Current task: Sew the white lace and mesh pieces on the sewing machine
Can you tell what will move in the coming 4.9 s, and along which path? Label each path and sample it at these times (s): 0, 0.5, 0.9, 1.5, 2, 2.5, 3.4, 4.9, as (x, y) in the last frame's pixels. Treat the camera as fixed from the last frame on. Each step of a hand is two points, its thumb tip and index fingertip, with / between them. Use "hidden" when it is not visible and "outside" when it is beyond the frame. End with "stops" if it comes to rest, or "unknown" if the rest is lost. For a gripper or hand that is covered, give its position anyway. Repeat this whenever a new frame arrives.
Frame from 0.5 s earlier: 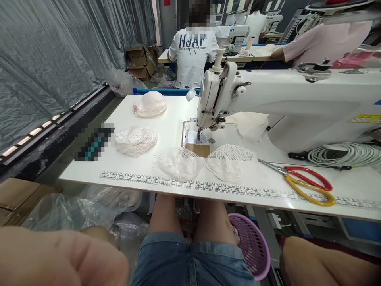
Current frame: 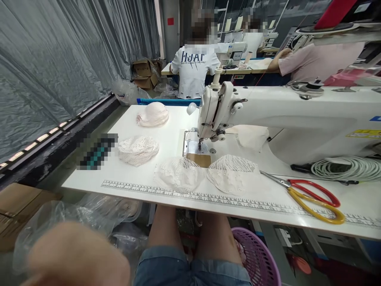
white lace piece: (181, 175) (183, 173) (185, 169) stops
sheer white mesh piece: (250, 137) (250, 137) (250, 137) (251, 146) (297, 149) (349, 184) (220, 242) (288, 167)

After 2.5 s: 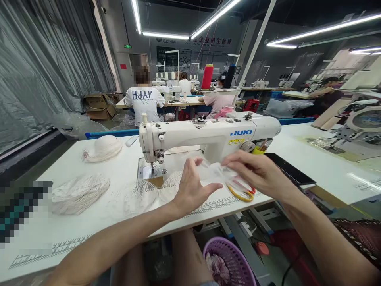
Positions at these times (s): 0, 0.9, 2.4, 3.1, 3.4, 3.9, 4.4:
sheer white mesh piece: (215, 175) (163, 258) (205, 171) (186, 273) (166, 280) outside outside
left hand: (222, 185)/(203, 162) (167, 238)/(172, 225) (171, 190)/(181, 190) (185, 223)/(181, 212) (169, 242)/(167, 239) (150, 245)/(153, 245) (144, 255)/(152, 253)
right hand: (229, 162)/(225, 167) (163, 224)/(168, 226) (215, 159)/(208, 156) (212, 248)/(199, 272) (187, 251)/(181, 226) (153, 256)/(154, 237) (161, 236)/(160, 239)

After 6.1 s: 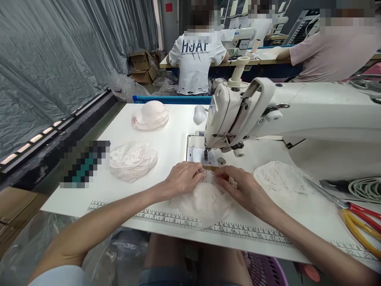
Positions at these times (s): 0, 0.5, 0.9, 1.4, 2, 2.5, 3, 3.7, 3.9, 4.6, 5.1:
white lace piece: (204, 196) (205, 197) (206, 197) (206, 199) (206, 174) (207, 171) (206, 167) stops
sheer white mesh piece: (203, 203) (203, 200) (205, 200) (205, 201) (204, 177) (205, 175) (205, 170) (203, 166) stops
left hand: (204, 171)/(200, 178) (202, 170)/(200, 170) (203, 171)/(202, 165) (206, 176)/(205, 174) (204, 161)/(200, 158) (207, 172)/(204, 170) (199, 169)/(203, 173) (200, 177)/(200, 184) (200, 178)/(198, 185) (201, 179)/(203, 184) (201, 180)/(204, 184)
right hand: (216, 177)/(215, 177) (223, 176)/(214, 179) (224, 177)/(212, 174) (224, 178)/(213, 174) (218, 161)/(218, 159) (219, 177)/(213, 172) (217, 176)/(215, 179) (219, 185)/(215, 189) (220, 185)/(214, 188) (217, 186)/(209, 183) (219, 187)/(213, 189)

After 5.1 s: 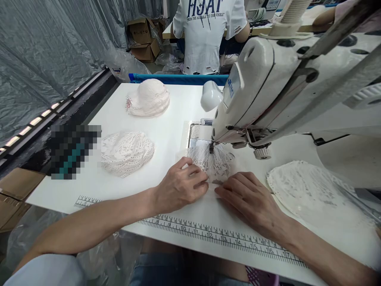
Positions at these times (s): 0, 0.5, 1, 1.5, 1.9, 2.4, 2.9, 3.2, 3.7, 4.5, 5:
white lace piece: (211, 162) (211, 161) (211, 157) (205, 142) (205, 141) (207, 141) (204, 137) (191, 173) (192, 209) (196, 208) (197, 211)
sheer white mesh piece: (208, 164) (208, 164) (207, 158) (200, 139) (200, 138) (201, 137) (198, 132) (186, 174) (190, 206) (193, 205) (194, 208)
left hand: (204, 180)/(207, 185) (206, 184)/(209, 187) (207, 182)/(212, 181) (205, 158)/(211, 157) (205, 159)/(213, 157) (203, 160)/(207, 162) (206, 158)/(203, 152) (205, 202)/(200, 199) (195, 179)/(194, 169) (202, 175)/(205, 164) (205, 172)/(199, 169)
right hand: (225, 191)/(217, 193) (224, 195)/(217, 196) (216, 197)/(216, 183) (219, 172)/(217, 153) (221, 176)/(217, 158) (223, 176)/(219, 163) (227, 167)/(223, 157) (219, 179)/(220, 165) (220, 175)/(218, 180) (215, 181)/(221, 189) (218, 182)/(223, 189)

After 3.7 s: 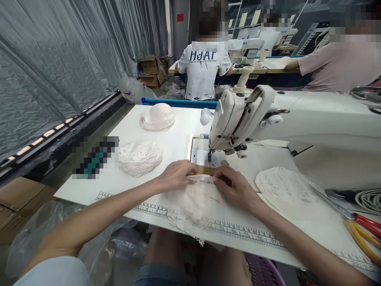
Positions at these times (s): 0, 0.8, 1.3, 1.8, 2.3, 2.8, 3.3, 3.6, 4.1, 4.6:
white lace piece: (195, 205) (199, 200) (200, 201) (201, 201) (207, 206) (206, 210) (207, 237) (195, 252) (192, 248) (193, 208)
sheer white mesh piece: (193, 203) (196, 198) (197, 199) (197, 200) (205, 204) (204, 209) (204, 231) (194, 250) (190, 252) (189, 210)
left hand: (197, 180)/(196, 173) (203, 174)/(205, 168) (205, 169)/(200, 169) (204, 174)/(200, 175) (207, 183)/(204, 176) (206, 188)/(204, 186) (195, 209)/(194, 202) (200, 236)/(195, 226) (216, 234)/(210, 227) (206, 175)/(203, 167)
right hand: (216, 176)/(215, 180) (213, 176)/(218, 186) (215, 177)/(219, 185) (215, 178)/(219, 190) (223, 189)/(220, 197) (218, 206)/(217, 203) (213, 222)/(219, 229) (204, 236)/(211, 241) (217, 215)/(211, 214) (222, 194)/(211, 194)

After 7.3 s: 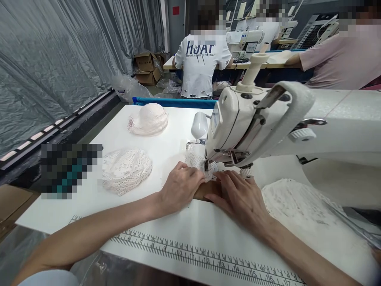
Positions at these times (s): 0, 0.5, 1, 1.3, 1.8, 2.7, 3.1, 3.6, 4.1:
white lace piece: (198, 167) (198, 164) (198, 164) (197, 164) (197, 164) (197, 160) (197, 160) (196, 161) (194, 156)
sheer white mesh piece: (183, 165) (177, 165) (178, 164) (177, 166) (178, 167) (178, 164) (177, 163) (178, 164) (178, 156)
left hand: (201, 177)/(201, 182) (209, 189)/(203, 182) (201, 182)/(203, 185) (195, 181)/(200, 187) (201, 187)/(203, 190) (209, 193)/(210, 179) (209, 193)/(208, 178) (208, 192)/(203, 188) (208, 193)/(200, 179)
right hand: (208, 191)/(216, 176) (217, 181)/(216, 186) (218, 184)/(210, 179) (222, 184)/(213, 181) (221, 185)/(213, 184) (213, 196)/(213, 183) (212, 197)/(211, 181) (215, 197)/(212, 185) (217, 189)/(212, 181)

